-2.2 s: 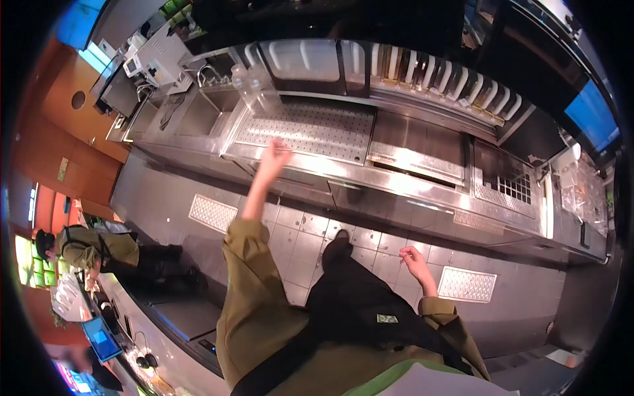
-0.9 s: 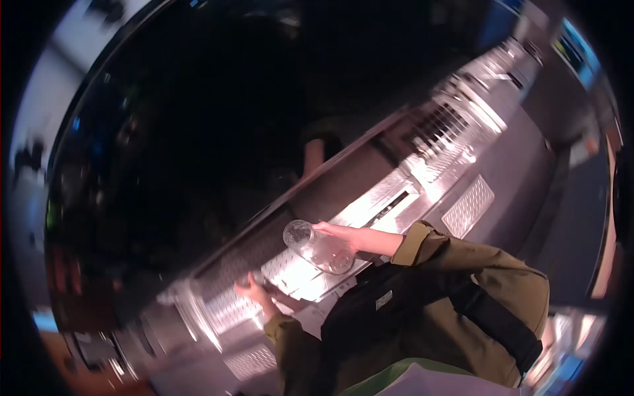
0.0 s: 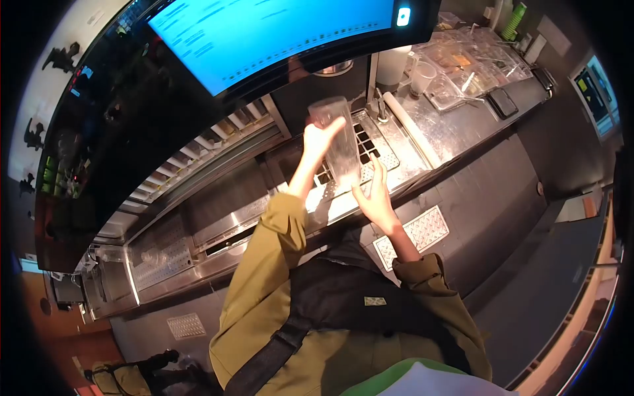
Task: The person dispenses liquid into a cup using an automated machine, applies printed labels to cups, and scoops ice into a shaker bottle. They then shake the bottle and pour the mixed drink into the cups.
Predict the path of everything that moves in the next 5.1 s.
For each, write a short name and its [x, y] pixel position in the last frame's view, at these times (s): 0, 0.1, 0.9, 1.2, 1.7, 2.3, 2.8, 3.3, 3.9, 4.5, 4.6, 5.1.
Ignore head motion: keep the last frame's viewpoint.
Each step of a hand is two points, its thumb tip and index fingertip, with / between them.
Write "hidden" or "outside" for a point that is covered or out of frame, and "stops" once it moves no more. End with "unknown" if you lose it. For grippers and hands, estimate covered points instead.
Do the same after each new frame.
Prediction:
clear shaker bottle: [336, 142] [342, 120] [347, 77] [344, 81] [346, 77] [351, 77] [347, 88] stops
left hand: [344, 127]/[325, 118] [339, 98]/[318, 95] [345, 76]/[324, 65] [346, 83]/[328, 74] [347, 79]/[324, 68] [351, 86]/[315, 71] [351, 100]/[317, 88] [350, 103]/[317, 89] stops
right hand: [352, 187]/[375, 155] [372, 177]/[384, 149] [399, 20]/outside [400, 21]/outside [414, 83]/[408, 67] [406, 166]/[399, 159] [405, 170]/[398, 163] [402, 173]/[395, 166] [398, 162]/[390, 156] [398, 96]/[388, 85] [398, 83]/[386, 67] [399, 26]/[394, 8]

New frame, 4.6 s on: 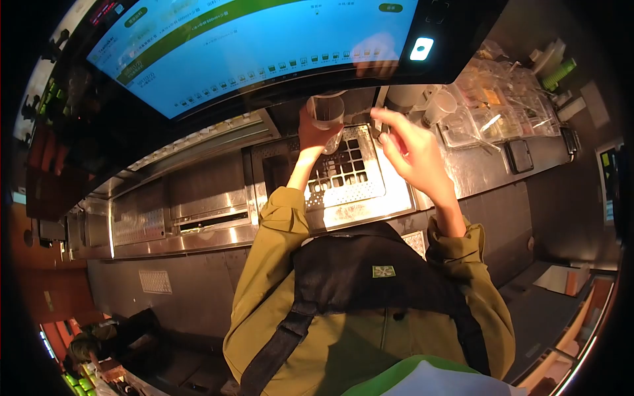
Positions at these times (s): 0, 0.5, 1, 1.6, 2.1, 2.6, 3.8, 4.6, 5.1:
right hand: [386, 137]/[377, 113] [403, 70]/[403, 41] [402, 85]/[416, 100] [396, 90]/[397, 81] [393, 63]/[398, 24] [394, 55]/[413, 2] [390, 48]/outside [368, 174]/[364, 155] [401, 235]/[403, 235]

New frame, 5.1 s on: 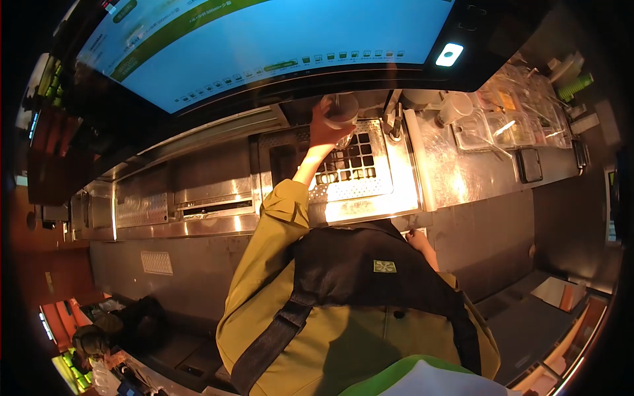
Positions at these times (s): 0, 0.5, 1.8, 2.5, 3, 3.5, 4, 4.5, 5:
left hand: [354, 128]/[326, 100] [354, 127]/[327, 102] [361, 189]/[345, 172] [529, 230]/[523, 229] [571, 205]/[569, 202] [583, 200]/[582, 198] [584, 181]/[583, 177] [585, 179]/[584, 177] [596, 189]/[596, 188]
right hand: [405, 234]/[407, 235] [406, 235]/[407, 236] [430, 254]/[429, 256] [519, 262]/[516, 263] [573, 220]/[572, 218] [580, 179]/[580, 176] [582, 183]/[581, 181] [583, 181]/[581, 179] [589, 180]/[586, 180]

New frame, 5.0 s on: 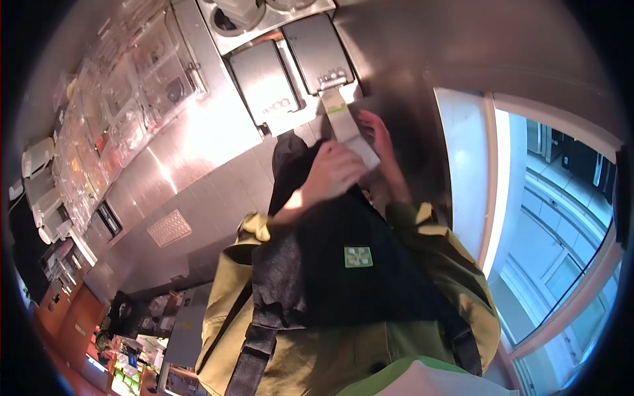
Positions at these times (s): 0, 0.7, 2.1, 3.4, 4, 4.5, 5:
clear plastic cup: hidden hidden outside [207, 125] [202, 162] [231, 130] [292, 220]
clear plastic cup: hidden hidden outside [179, 159] stops
white and green printed label: [336, 104] [263, 68] [281, 49] [92, 74] [24, 222] [225, 192] hidden
left hand: [360, 172]/[362, 168] [237, 57]/[243, 40] outside [205, 156]/[173, 166] [223, 231]/[177, 205] [175, 177]/[198, 144] [297, 263]/[253, 215]
right hand: [374, 117]/[363, 114] [304, 69]/[307, 66] [318, 67]/[325, 56] [190, 157]/[176, 24] [103, 198]/[99, 23] [233, 188]/[233, 176] [309, 77]/[272, 75]

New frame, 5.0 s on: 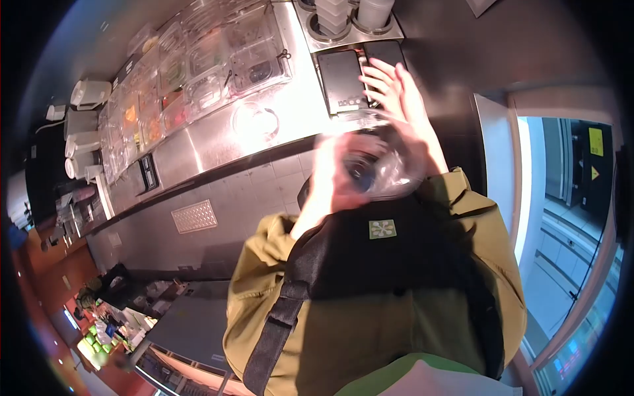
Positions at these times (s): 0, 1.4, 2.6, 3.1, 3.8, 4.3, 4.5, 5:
clear plastic cup: [374, 156] [218, 146] [218, 146] [218, 146] [218, 146] [207, 149] [204, 157] [131, 201]
clear plastic cup: [256, 124] [256, 124] [260, 108] [282, 138] [309, 155] [221, 230] [191, 270] [129, 270]
white and green printed label: hidden [397, 121] [286, 96] [284, 125] hidden hidden hidden hidden
left hand: [372, 192]/[349, 139] [396, 112]/[394, 110] [258, 126]/[249, 120] [287, 174]/[273, 157] [304, 163]/[282, 161] [232, 237]/[213, 234] [193, 273]/[192, 271] [131, 272]/[128, 273]
right hand: [401, 64]/[372, 61] [401, 126]/[397, 123] [287, 92]/[284, 84] [288, 129]/[277, 116] [318, 142]/[308, 128] [246, 163]/[242, 139] [206, 174]/[204, 149] [130, 224]/[122, 206]

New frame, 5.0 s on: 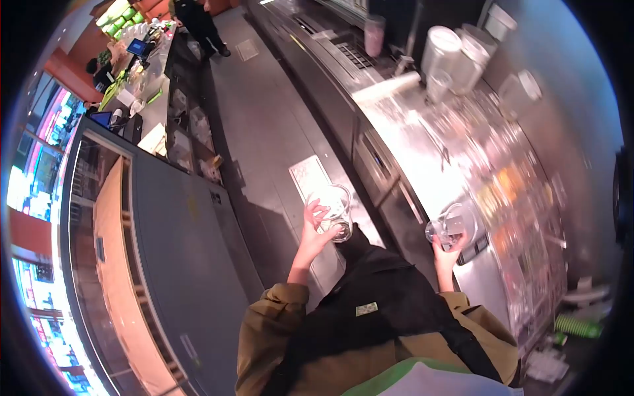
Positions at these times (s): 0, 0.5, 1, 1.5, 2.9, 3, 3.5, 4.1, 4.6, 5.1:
clear shaker bottle: [373, 36] [373, 36] [373, 36] [373, 36] [378, 35] [378, 33] [310, 5] [283, 1] stops
clear plastic cup: [452, 227] [315, 78] [311, 55] [295, 22] [285, 16] [285, 16] [285, 16] [285, 16] [285, 16] hidden
clear plastic cup: [331, 211] [238, 126] [262, 43] [271, 17] [280, 7] [280, 7] [280, 7] [280, 7] hidden hidden
white and green printed label: hidden [298, 54] [296, 29] hidden hidden hidden hidden hidden hidden hidden
steel ice bin lid: hidden [318, 18] [318, 18] [318, 18] [318, 18] [318, 18] [318, 18] [324, 25] [344, 29] hidden
left hand: [337, 229]/[317, 201] [235, 107]/[223, 111] [254, 26]/[249, 28] [268, 4]/[262, 3] [267, 22]/[268, 22] [269, 22]/[270, 22] [292, 10]/[296, 4] [284, 2]/outside [288, 0]/outside [289, 0]/outside
right hand: [433, 238]/[461, 227] [290, 66]/[306, 51] [285, 34]/[301, 29] [276, 7]/[286, 2] [373, 35]/[387, 42] [372, 32]/[388, 39] [300, 8]/[317, 3] [305, 27]/[307, 33] [330, 27]/[333, 30] [316, 25]/[317, 29]

